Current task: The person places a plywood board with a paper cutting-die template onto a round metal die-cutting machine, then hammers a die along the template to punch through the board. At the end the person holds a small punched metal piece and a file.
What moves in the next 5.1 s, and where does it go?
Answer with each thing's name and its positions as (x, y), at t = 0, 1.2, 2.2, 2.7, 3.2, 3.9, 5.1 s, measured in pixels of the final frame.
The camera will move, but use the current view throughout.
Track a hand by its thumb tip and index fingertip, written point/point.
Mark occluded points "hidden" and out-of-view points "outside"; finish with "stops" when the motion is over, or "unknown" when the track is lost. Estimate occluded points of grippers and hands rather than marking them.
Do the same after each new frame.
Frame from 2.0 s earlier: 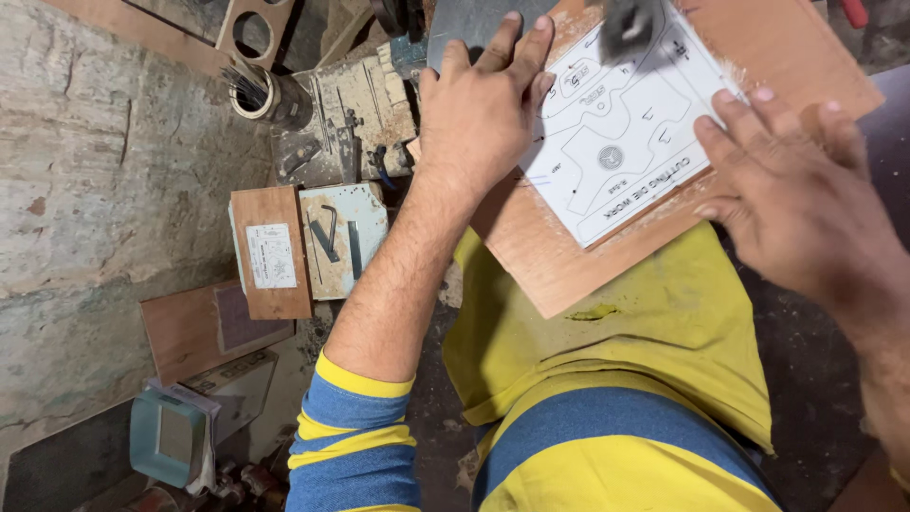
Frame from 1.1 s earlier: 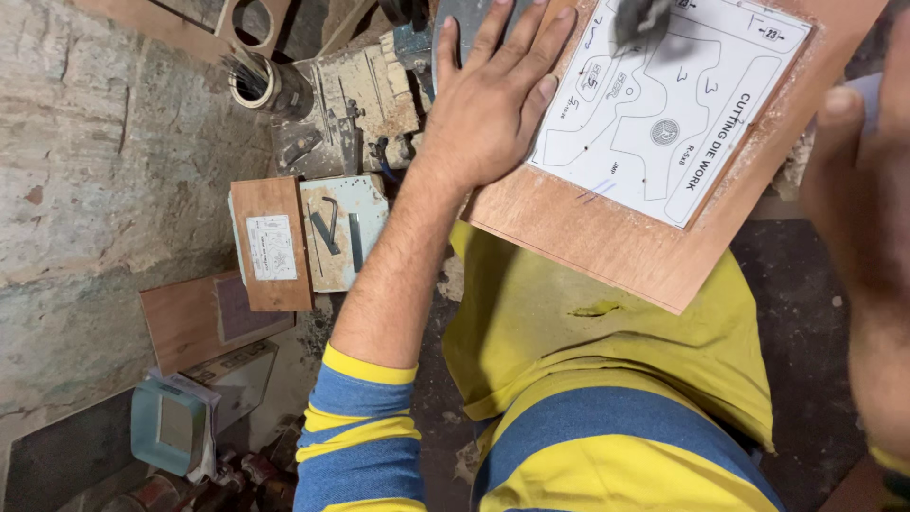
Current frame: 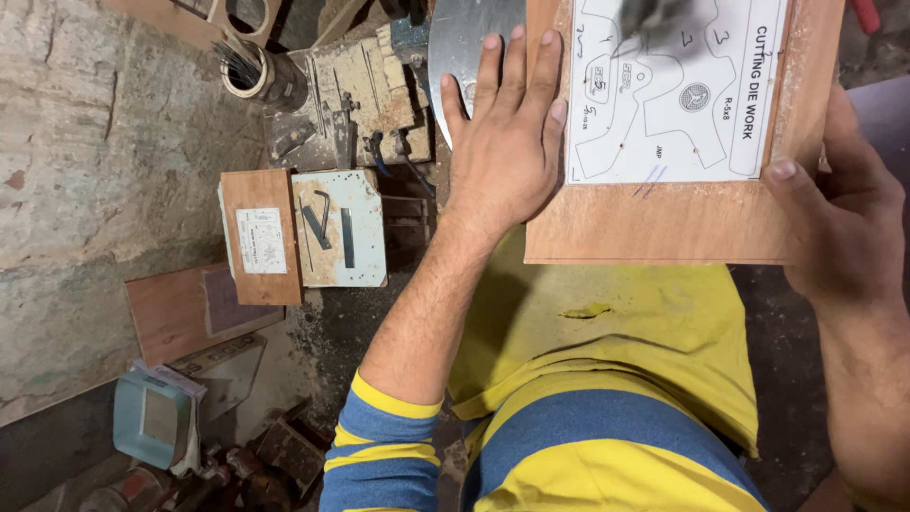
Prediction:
plywood board with paper cutting-die template: (674, 82) (676, 73) (678, 63) (684, 60) (692, 61) (685, 63) (657, 48)
right hand: (773, 159)/(805, 74) (783, 150)/(815, 69) (787, 141)/(818, 69) (786, 136)/(822, 50) (809, 133)/(832, 60) (678, 249)/(797, 150) (642, 233)/(712, 163)

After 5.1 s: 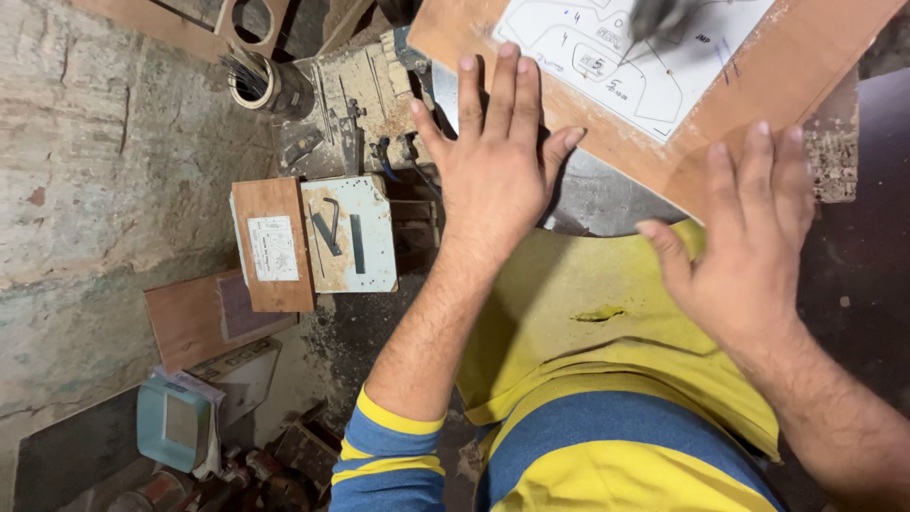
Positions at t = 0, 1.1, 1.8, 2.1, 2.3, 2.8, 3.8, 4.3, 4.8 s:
plywood board with paper cutting-die template: (651, 36) (587, 28) (574, 24) (573, 23) (573, 20) (578, 21) (563, 42) (550, 56) (549, 67)
left hand: (572, 133)/(520, 64) (589, 196)/(557, 125) (581, 170)/(557, 82) (587, 172)/(558, 81) (591, 169)/(561, 79) (592, 168)/(562, 77) (489, 90)/(432, 18) (491, 135)/(427, 76) (588, 91)/(539, 0)
right hand: (644, 227)/(715, 152) (785, 115)/(793, 49) (725, 117)/(771, 12) (712, 95)/outside (726, 98)/(758, 2) (625, 145)/(723, 20) (643, 125)/(694, 0) (665, 100)/(701, 31) (669, 80)/(679, 19)

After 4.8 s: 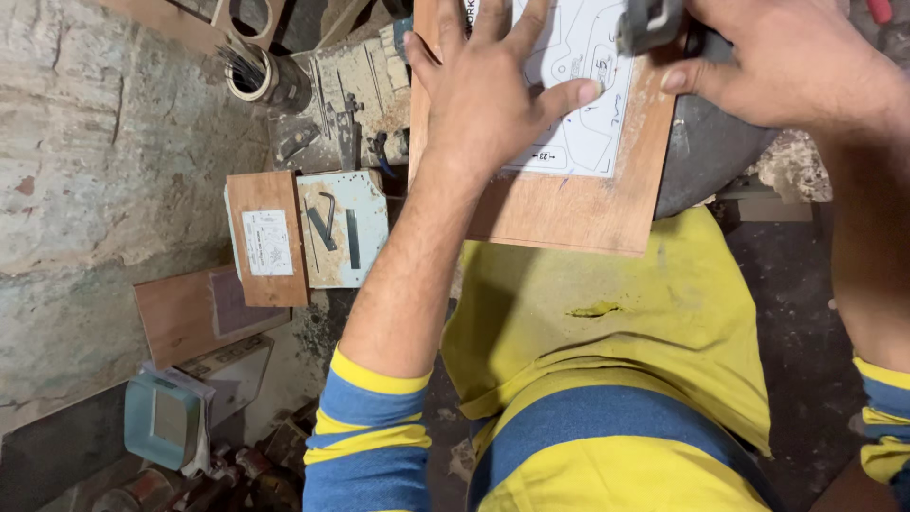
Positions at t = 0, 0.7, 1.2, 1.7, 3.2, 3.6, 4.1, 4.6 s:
plywood board with paper cutting-die template: (549, 64) (543, 72) (540, 72) (538, 72) (532, 44) (530, 39) (531, 34) (531, 41)
left hand: (588, 88)/outside (587, 68)/(525, 2) (582, 66)/(523, 6) (584, 58)/(527, 14) (447, 150)/(439, 116) (443, 165)/(435, 119) (442, 157)/(439, 116) (438, 161)/(442, 122)
right hand: (668, 79)/(679, 18) (671, 52)/(682, 7) (670, 49)/(671, 14) (662, 42)/(660, 18) (606, 246)/(643, 164) (603, 242)/(644, 165) (540, 150)/(581, 60) (597, 256)/(620, 156)

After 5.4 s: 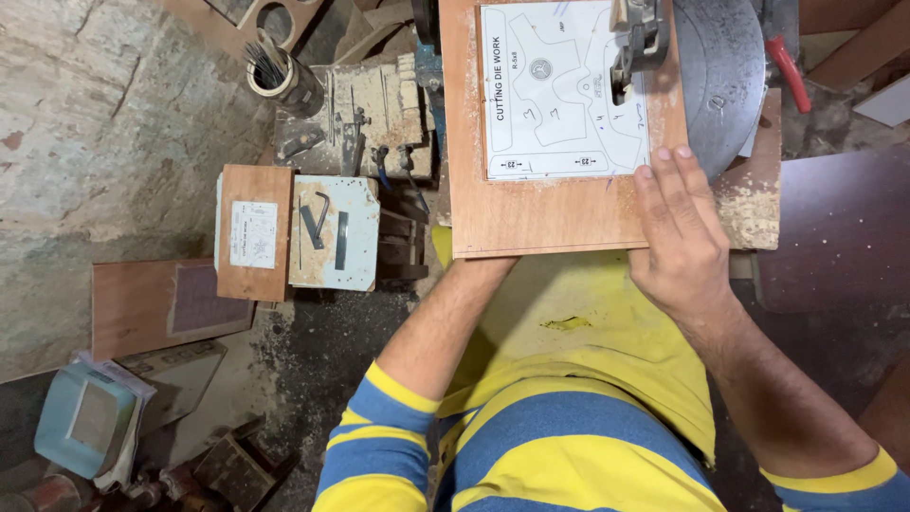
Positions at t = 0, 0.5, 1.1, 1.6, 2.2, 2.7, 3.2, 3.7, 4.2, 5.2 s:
plywood board with paper cutting-die template: (562, 88) (561, 79) (570, 104) (555, 145) (562, 109) (553, 102) (553, 102) (557, 107) (558, 95) (575, 102)
small paper-faced cut-out piece: hidden hidden (372, 213) (339, 260) (343, 250) stops
left hand: (534, 171)/(521, 133) (550, 158)/(536, 118) (393, 198)/(367, 192) (363, 254)/(331, 246) (386, 134)/(372, 115) (624, 102)/(608, 84) (619, 98)/(602, 78) (616, 88)/(601, 86) (618, 86)/(600, 80) (481, 181)/(492, 160)
right hand: (660, 228)/(646, 170) (666, 220)/(649, 160) (656, 231)/(644, 180) (600, 257)/(593, 231) (724, 43)/(719, 38) (666, 99)/(650, 89) (613, 38)/outside (628, 40)/(649, 23) (636, 37)/(677, 14) (699, 61)/(674, 60)

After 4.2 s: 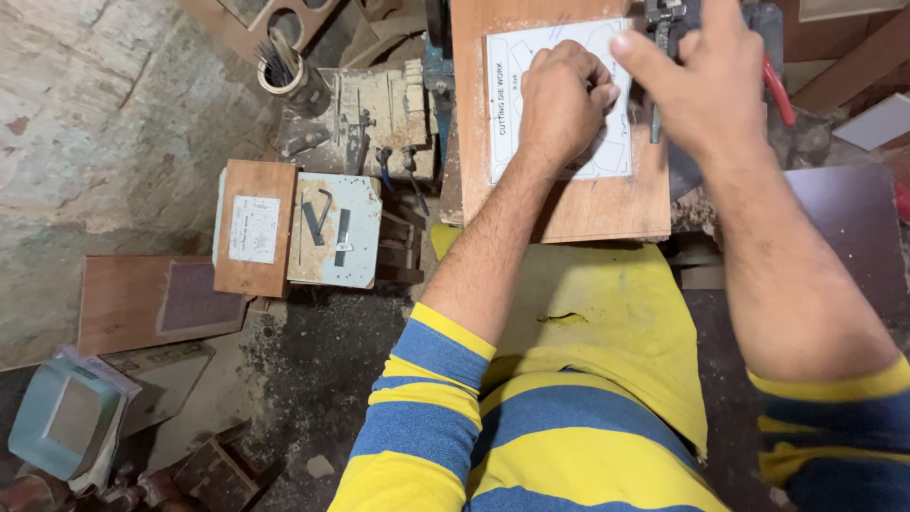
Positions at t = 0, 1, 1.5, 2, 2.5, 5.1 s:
plywood board with paper cutting-die template: (559, 100) (576, 105) (591, 126) (590, 128) (588, 131) (581, 139)
left hand: (615, 93)/(599, 87) (485, 176)/(495, 159) (490, 183)/(499, 165) (488, 183)/(497, 165) (487, 187)/(496, 166) (631, 103)/(625, 60)
right hand: (635, 42)/(671, 24) (691, 68)/(668, 69) (705, 72)/(648, 72) (688, 97)/(635, 83) (689, 117)/(632, 95) (632, 107)/(689, 59)

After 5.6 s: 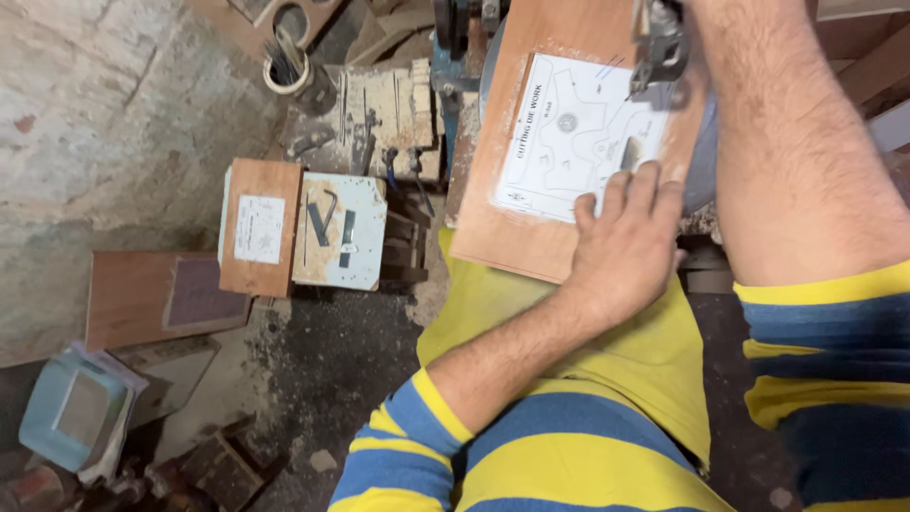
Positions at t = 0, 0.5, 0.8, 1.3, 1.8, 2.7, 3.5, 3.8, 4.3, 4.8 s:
plywood board with paper cutting-die template: (586, 137) (638, 51) (662, 64) (644, 68) (652, 70) (658, 94) stops
left hand: (669, 259)/(669, 180) (529, 127)/(504, 61) (550, 119)/(557, 67) (581, 158)/(579, 101) (583, 164)/(581, 78) (588, 167)/(584, 80) stops

